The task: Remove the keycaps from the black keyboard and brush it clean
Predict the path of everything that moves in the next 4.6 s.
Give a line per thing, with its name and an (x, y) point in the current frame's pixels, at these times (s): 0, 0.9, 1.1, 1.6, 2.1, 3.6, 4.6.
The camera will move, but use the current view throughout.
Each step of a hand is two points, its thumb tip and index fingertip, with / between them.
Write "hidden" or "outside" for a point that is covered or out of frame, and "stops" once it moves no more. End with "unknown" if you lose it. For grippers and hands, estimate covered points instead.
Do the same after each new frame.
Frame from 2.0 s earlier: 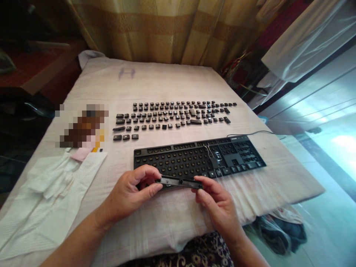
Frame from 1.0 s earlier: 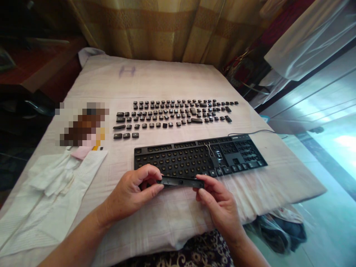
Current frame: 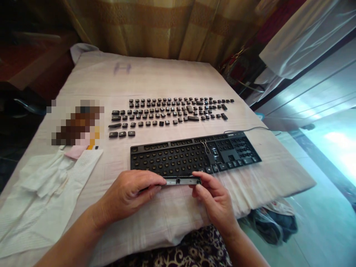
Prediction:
left hand: (157, 186)/(165, 185) (155, 186)/(156, 183) (155, 186)/(156, 183) (156, 185)/(156, 183) (156, 184)/(156, 178) (158, 184)/(153, 180) (158, 187)/(154, 184)

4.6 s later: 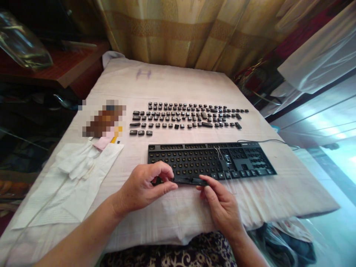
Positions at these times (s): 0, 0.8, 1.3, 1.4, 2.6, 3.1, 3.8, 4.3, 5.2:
long black spacebar keycap: (188, 181) (188, 188) (191, 185) (192, 185) (195, 181) (192, 180) stops
left hand: (177, 182)/(171, 180) (165, 185)/(167, 187) (171, 182)/(171, 183) (171, 182)/(173, 183) (174, 179)/(175, 180) (170, 181)/(173, 180) (173, 180)/(174, 180) (173, 179)/(175, 178) (171, 180)/(176, 176)
right hand: (204, 187)/(198, 177) (211, 191)/(206, 187) (214, 189)/(209, 184) (215, 188)/(210, 183) (218, 183)/(213, 181) (215, 181)/(211, 179) (216, 178)/(211, 176) (215, 177)/(210, 175) (209, 178)/(206, 177)

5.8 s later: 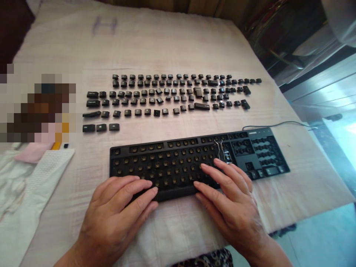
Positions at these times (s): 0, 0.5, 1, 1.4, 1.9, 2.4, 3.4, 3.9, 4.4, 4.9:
wire keycap puller with black handle: (222, 155) (222, 155) (222, 155) (222, 155) (222, 155) (222, 155) (222, 155) (222, 155) (235, 163) hidden
right hand: (202, 189)/(195, 186) (202, 188)/(195, 187) (202, 187)/(194, 185) (201, 187)/(193, 185) (201, 189)/(193, 184) (206, 197)/(194, 192) (209, 192)/(202, 182) (237, 174)/(213, 165) (238, 177)/(220, 170) (255, 194)/(252, 190)

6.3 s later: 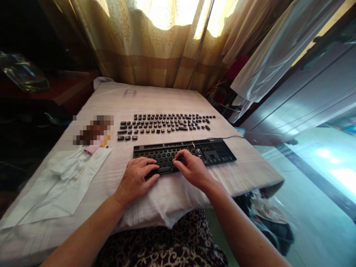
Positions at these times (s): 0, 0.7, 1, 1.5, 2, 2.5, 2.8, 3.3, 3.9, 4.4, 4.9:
wire keycap puller with black handle: (192, 151) (191, 156) (182, 151) (180, 153) (185, 152) (179, 152) (183, 149) (180, 153) (185, 151) (189, 156) (189, 161)
right hand: (175, 161)/(175, 160) (176, 163)/(177, 161) (171, 165)/(170, 163) (169, 168)/(169, 165) (170, 164)/(171, 161) (167, 166)/(168, 162) (170, 161)/(172, 158) (169, 167)/(170, 163) (170, 163)/(171, 160) (174, 162)/(177, 159) (175, 166)/(176, 164)

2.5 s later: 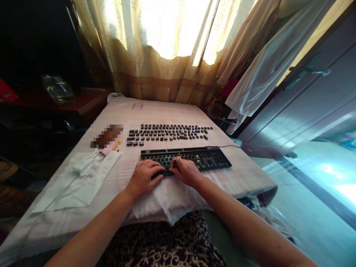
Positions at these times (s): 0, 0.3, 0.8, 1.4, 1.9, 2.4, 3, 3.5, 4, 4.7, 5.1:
wire keycap puller with black handle: (180, 156) (184, 153) (181, 156) (185, 155) (188, 158) (188, 162) (193, 163) (195, 160) (198, 161) (184, 183) (182, 187)
left hand: (161, 175)/(164, 170) (161, 172)/(164, 170) (162, 171)/(162, 170) (160, 174)/(161, 170) (162, 175)/(162, 167) (166, 173)/(165, 169) (163, 173)/(163, 169) (163, 173)/(162, 169) (159, 172)/(159, 167) (150, 174)/(150, 169) (151, 175)/(153, 170)
right hand: (170, 169)/(171, 165) (172, 165)/(174, 162) (171, 169)/(172, 166) (172, 167)/(173, 164) (176, 164)/(178, 162) (176, 168)/(178, 166) (181, 167)/(181, 165) (184, 165)/(186, 164) (190, 163)/(190, 162) (192, 183)/(184, 179) (189, 178)/(182, 172)

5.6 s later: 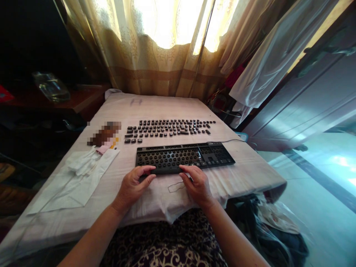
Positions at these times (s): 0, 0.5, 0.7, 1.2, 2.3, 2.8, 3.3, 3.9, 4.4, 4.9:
long black spacebar keycap: (166, 171) (168, 173) (168, 172) (164, 176) (149, 150) (152, 148) stops
left hand: (152, 175)/(154, 169) (154, 176)/(155, 172) (154, 175)/(156, 172) (149, 175)/(152, 174) (139, 152)/(135, 151) (142, 148)/(139, 149) (142, 150)/(141, 149) stops
right hand: (182, 172)/(176, 167) (183, 172)/(177, 169) (183, 172)/(177, 169) (178, 178)/(174, 178) (192, 171)/(187, 169) (190, 164)/(186, 163) (174, 169)/(169, 165) (175, 168)/(171, 170) (175, 169)/(170, 166) (174, 170)/(169, 168)

